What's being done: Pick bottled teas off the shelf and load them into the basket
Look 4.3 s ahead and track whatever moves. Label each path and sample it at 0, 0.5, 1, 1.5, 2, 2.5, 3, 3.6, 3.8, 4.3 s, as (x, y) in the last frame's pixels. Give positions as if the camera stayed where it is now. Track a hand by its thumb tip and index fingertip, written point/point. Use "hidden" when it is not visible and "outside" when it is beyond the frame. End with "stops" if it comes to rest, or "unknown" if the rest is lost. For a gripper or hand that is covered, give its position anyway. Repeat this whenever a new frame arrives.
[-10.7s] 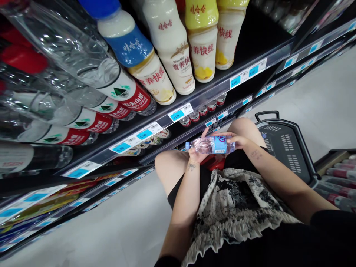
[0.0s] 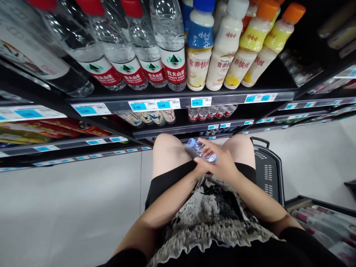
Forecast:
small clear water bottle with blue label and cap: (202, 151) (213, 147) (216, 138) (216, 138) (215, 139) (215, 139) (215, 139) (213, 139) (208, 140) (211, 140)
left hand: (223, 153)/(218, 144) (226, 157)/(221, 140) (208, 136)/(211, 135) (208, 135)/(211, 133) (207, 136)/(211, 133) (207, 135)/(211, 133) (207, 135)/(211, 133) (204, 134)/(208, 135) (197, 136)/(202, 137) (202, 133)/(206, 139)
right hand: (200, 155)/(201, 141) (229, 139)/(219, 142) (237, 134)/(226, 133) (233, 135)/(224, 133) (232, 136)/(223, 135) (233, 136)/(224, 135) (232, 135)/(225, 137) (232, 135)/(224, 136) (220, 142)/(221, 134) (209, 151)/(213, 143)

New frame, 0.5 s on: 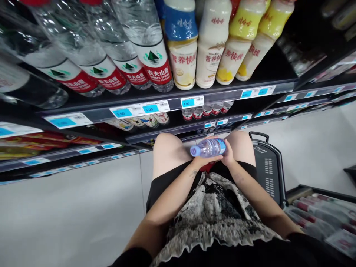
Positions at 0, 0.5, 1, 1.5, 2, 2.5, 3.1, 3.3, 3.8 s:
small clear water bottle with blue label and cap: (210, 148) (212, 139) (212, 139) (211, 140) (211, 140) (211, 139) (210, 139) (204, 140) (208, 140)
left hand: (223, 159)/(217, 140) (204, 137)/(206, 136) (203, 136)/(207, 133) (202, 137)/(206, 134) (203, 137)/(207, 134) (203, 137)/(206, 133) (199, 135)/(204, 135) (193, 137)/(198, 137) (197, 134)/(203, 139)
right hand: (226, 139)/(216, 142) (234, 133)/(222, 132) (230, 134)/(220, 132) (229, 135)/(220, 134) (230, 135)/(220, 135) (229, 135)/(222, 136) (229, 134)/(221, 136) (217, 142)/(218, 132) (206, 152)/(210, 143)

